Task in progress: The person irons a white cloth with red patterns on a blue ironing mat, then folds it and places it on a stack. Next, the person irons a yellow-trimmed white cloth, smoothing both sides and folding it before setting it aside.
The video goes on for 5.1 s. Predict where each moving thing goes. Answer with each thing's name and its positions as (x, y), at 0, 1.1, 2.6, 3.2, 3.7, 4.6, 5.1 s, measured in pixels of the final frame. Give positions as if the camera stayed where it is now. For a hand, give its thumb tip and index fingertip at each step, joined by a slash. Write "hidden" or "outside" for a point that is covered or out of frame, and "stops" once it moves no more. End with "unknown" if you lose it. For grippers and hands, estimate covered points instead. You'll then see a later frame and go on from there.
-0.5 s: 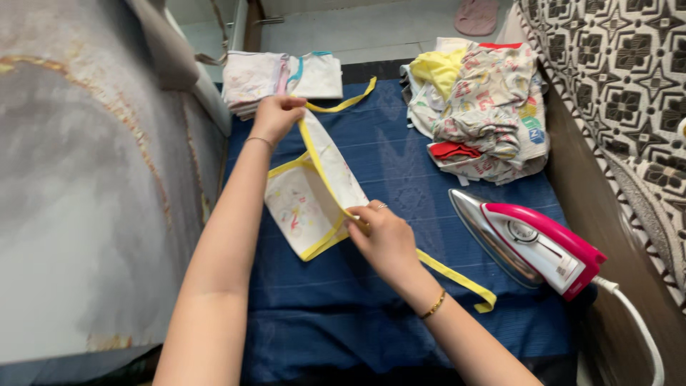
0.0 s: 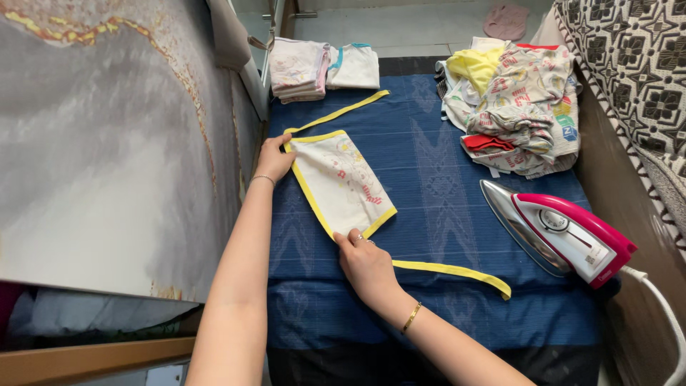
yellow-trimmed white cloth with ties: (341, 184) (358, 218) (294, 214) (311, 208) stops
pink and white iron: (560, 233) (556, 239) (348, 202) (341, 224) (343, 228) (374, 217) (355, 209)
left hand: (295, 153)/(289, 136) (368, 242)/(365, 216) (333, 246)/(326, 260) (327, 240)/(323, 252) (318, 242)/(307, 238) stops
right hand: (340, 253)/(337, 234) (561, 219)/(569, 201) (348, 177)/(342, 159) (342, 203)/(333, 184) (346, 206)/(335, 190) (375, 196)/(370, 175) (350, 183)/(345, 168)

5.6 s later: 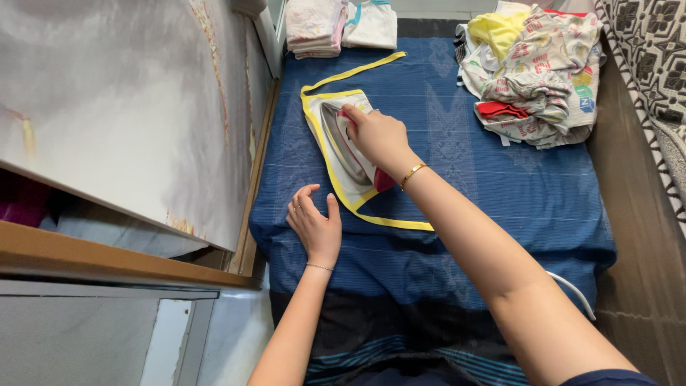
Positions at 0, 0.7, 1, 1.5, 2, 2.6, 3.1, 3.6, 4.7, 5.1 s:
yellow-trimmed white cloth with ties: (337, 150) (355, 149) (359, 151) (354, 173) (274, 254) (346, 113) (353, 163) (361, 178) (357, 161) (371, 172)
pink and white iron: (356, 146) (456, 167) (469, 170) (475, 178) stops
left hand: (332, 195)/(316, 188) (339, 164)/(313, 163) (344, 163)/(316, 159) (343, 137)/(343, 126) (283, 180)/(275, 172) (305, 132)/(313, 127) (261, 177)/(261, 172) (235, 132)/(234, 127) (254, 138)/(257, 142) (337, 145)/(335, 137)
right hand: (351, 126)/(346, 109) (452, 144)/(448, 125) (467, 147)/(465, 126) (424, 150)/(424, 107) (354, 206)/(355, 198) (416, 119)/(410, 117) (437, 178)/(439, 173) (434, 204)/(447, 195) (425, 111)/(431, 112) (378, 110)/(377, 110)

